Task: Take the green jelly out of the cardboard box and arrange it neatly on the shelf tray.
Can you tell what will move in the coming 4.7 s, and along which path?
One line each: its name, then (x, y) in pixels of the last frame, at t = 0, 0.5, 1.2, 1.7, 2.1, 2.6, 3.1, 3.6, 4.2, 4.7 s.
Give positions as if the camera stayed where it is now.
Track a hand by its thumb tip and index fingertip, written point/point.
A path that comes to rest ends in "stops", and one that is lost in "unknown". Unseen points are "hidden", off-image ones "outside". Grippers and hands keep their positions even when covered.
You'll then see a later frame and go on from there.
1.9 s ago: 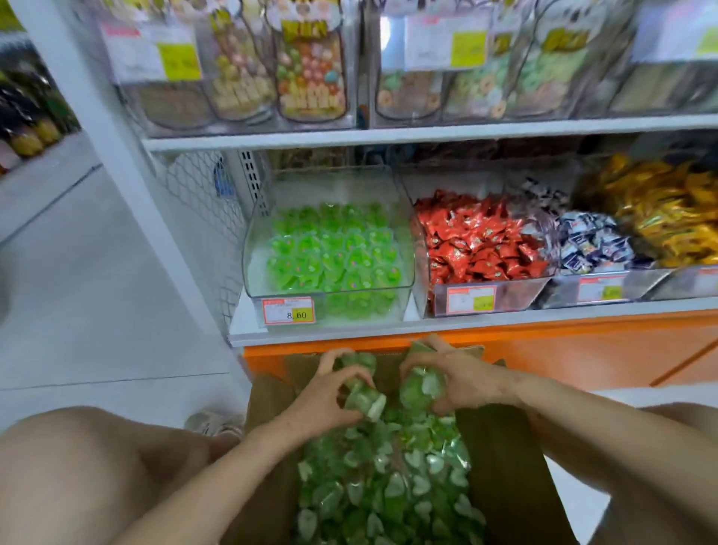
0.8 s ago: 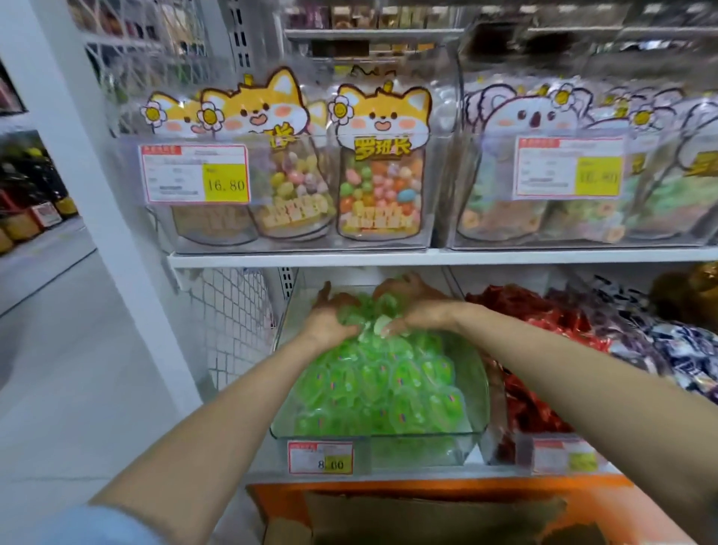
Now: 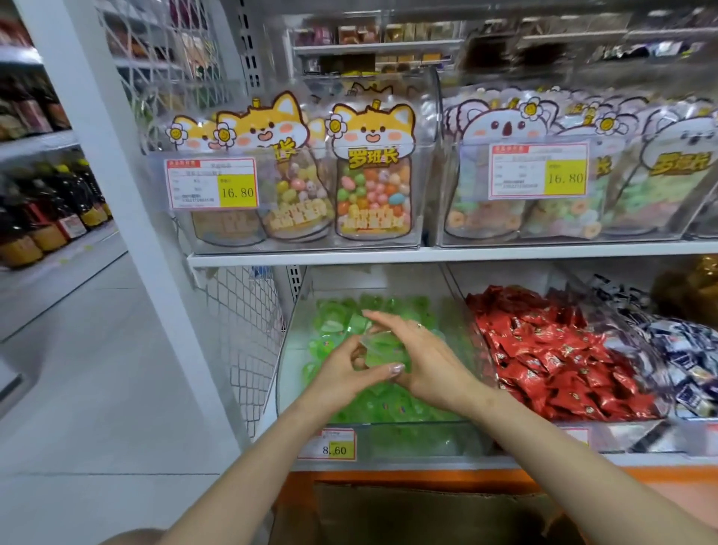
green heart-shaped jelly cup: (381, 349) (371, 343) (374, 372) (365, 398) (366, 396) (371, 398) hidden hidden hidden hidden
green heart-shaped jelly cup: hidden hidden hidden (384, 335) (384, 335) (382, 332) (385, 314) (364, 349) (345, 369) (355, 348)
left hand: (399, 366)/(385, 337) (380, 370)/(369, 327) (378, 394)/(381, 349) (377, 407)/(358, 393) (351, 397)/(354, 387) (376, 393)/(361, 383) (349, 344)/(340, 322) (355, 346)/(347, 340) (336, 358)/(342, 350) (333, 330)/(336, 334)
right hand: (385, 371)/(361, 306) (386, 361)/(377, 320) (377, 358)/(377, 336) (395, 330)/(392, 327) (399, 328)/(395, 326) (382, 342)/(379, 313) (383, 311)/(386, 302) (373, 325)/(362, 341) (355, 347)/(349, 333) (377, 349)/(368, 335)

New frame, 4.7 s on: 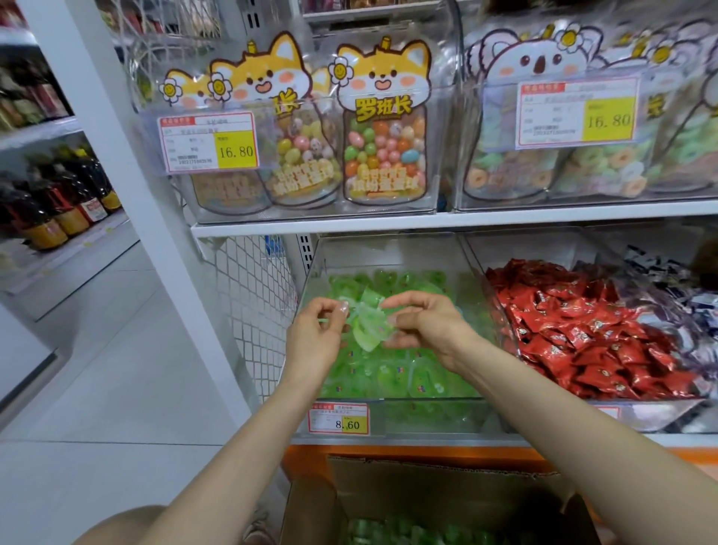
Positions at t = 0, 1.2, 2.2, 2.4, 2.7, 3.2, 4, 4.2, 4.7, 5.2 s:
green heart-shaped jelly cup: (368, 323) (346, 371) hidden hidden hidden hidden hidden hidden hidden hidden
green heart-shaped jelly cup: hidden (423, 294) (362, 322) (369, 319) (342, 310) (333, 316) (320, 367) (318, 373) (320, 379) hidden
left hand: (344, 304)/(348, 308) (340, 375)/(338, 368) (369, 338)/(365, 316) (364, 335)/(357, 314) (348, 329)/(339, 294) (339, 334)/(329, 300) (286, 330)/(291, 312) (286, 327)/(291, 310) (306, 309)/(313, 296) (349, 300)/(342, 281)
right hand: (391, 324)/(381, 310) (422, 301)/(410, 273) (383, 344)/(361, 316) (395, 348)/(356, 305) (351, 322)/(354, 286) (327, 335)/(339, 296) (318, 393)/(308, 352) (318, 383)/(308, 352) (346, 318)/(345, 305) (362, 308)/(374, 278)

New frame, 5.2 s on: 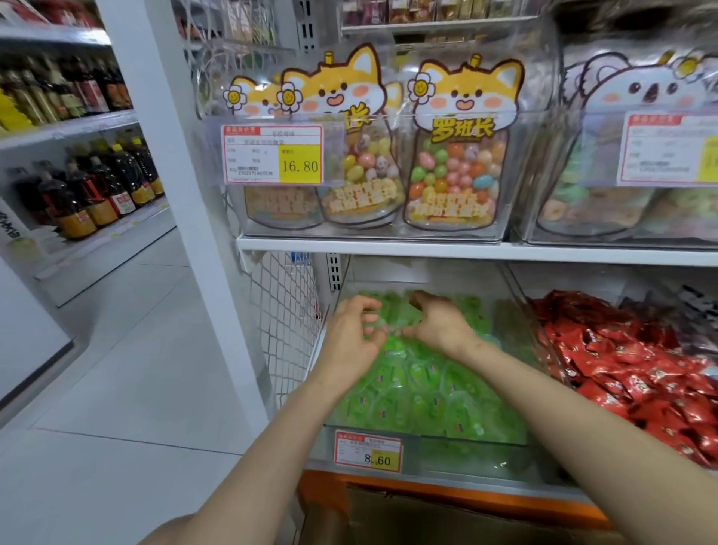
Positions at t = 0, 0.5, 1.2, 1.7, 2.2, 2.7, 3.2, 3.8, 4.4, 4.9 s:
green heart-shaped jelly cup: (395, 318) (402, 340) (394, 377) (392, 370) (386, 364) (382, 352) (416, 348) (393, 292) (391, 292) hidden
green heart-shaped jelly cup: hidden hidden (388, 323) (376, 317) (376, 287) (367, 289) (367, 287) (367, 287) (367, 287) hidden
left hand: (384, 323)/(377, 302) (417, 352)/(398, 328) (413, 389)/(393, 354) (412, 379)/(397, 361) (407, 373)/(389, 347) (400, 360)/(384, 339) (430, 367)/(412, 343) (387, 359)/(389, 345) (392, 363)/(396, 351) (410, 472)/(421, 464)
right hand: (394, 330)/(407, 299) (419, 356)/(408, 324) (386, 344)/(381, 319) (369, 324)/(375, 310) (380, 287)/(383, 284) (376, 282)/(382, 286) (428, 341)/(424, 347) (400, 295)/(407, 293) (405, 283)/(414, 284) (487, 494)/(473, 482)

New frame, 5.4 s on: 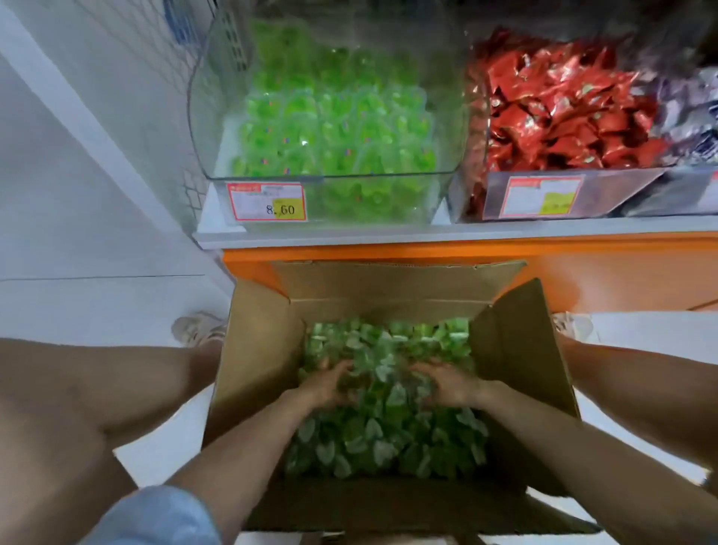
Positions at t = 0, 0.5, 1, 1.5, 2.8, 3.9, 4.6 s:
handful of green jelly cups: hidden hidden (355, 429) (353, 422) (366, 408) (309, 89) (295, 59)
handful of green jelly cups: hidden hidden hidden (405, 399) (418, 382) (424, 26) (373, 79)
left hand: (359, 399)/(354, 362) (359, 455)/(363, 405) (363, 443)/(360, 401) (365, 439)/(357, 399) (378, 426)/(366, 384) (341, 132)/(319, 52) (312, 63)/(295, 31)
right hand: (415, 403)/(402, 365) (411, 429)/(387, 397) (420, 430)/(388, 397) (420, 408)/(398, 398) (424, 403)/(416, 393) (412, 65)/(397, 30) (370, 67)/(372, 63)

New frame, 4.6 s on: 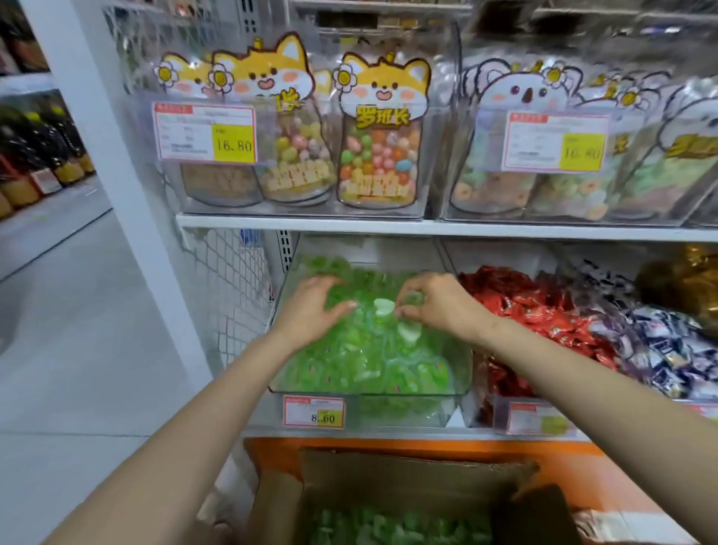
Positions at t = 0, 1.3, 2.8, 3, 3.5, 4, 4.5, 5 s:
green heart-shaped jelly cup: hidden (378, 283) (360, 267) (358, 265) (356, 266) (357, 266) hidden hidden
green heart-shaped jelly cup: hidden (385, 314) (385, 314) (385, 314) (385, 314) (385, 314) (383, 309) (382, 283)
green heart-shaped jelly cup: hidden (361, 340) (361, 340) (361, 340) (361, 340) (361, 340) (361, 340) (349, 308)
left hand: (355, 302)/(344, 278) (342, 286)/(338, 250) (345, 291)/(343, 252) (343, 291)/(343, 254) (332, 271)/(338, 256) (340, 279)/(338, 252) (372, 313)/(358, 297) (355, 319)/(350, 290)
right hand: (396, 309)/(398, 305) (378, 264)/(379, 254) (361, 257)/(371, 269) (356, 258)/(370, 266) (358, 263)/(369, 270) (357, 259)/(368, 272) (374, 321)/(368, 298) (390, 281)/(381, 268)

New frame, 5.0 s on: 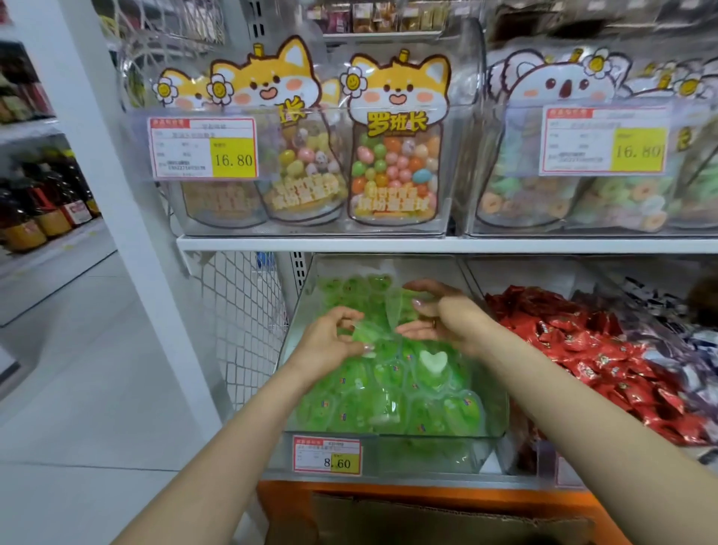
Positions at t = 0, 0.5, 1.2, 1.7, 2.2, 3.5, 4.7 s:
green heart-shaped jelly cup: (401, 307) (414, 317) (420, 280) (410, 292) hidden hidden hidden
green heart-shaped jelly cup: (366, 335) (366, 325) (355, 331) (365, 332) (402, 336) (431, 284) hidden
left hand: (372, 348)/(366, 315) (376, 344)/(365, 305) (365, 347)/(348, 310) (376, 352)/(361, 308) (417, 356)/(391, 312) (401, 305)/(404, 272) (419, 405)/(402, 387)
right hand: (410, 305)/(400, 290) (407, 321)/(409, 315) (409, 278)/(413, 271) (407, 288)/(410, 286) (404, 369)/(407, 325) (427, 292)/(422, 270) (431, 390)/(410, 355)

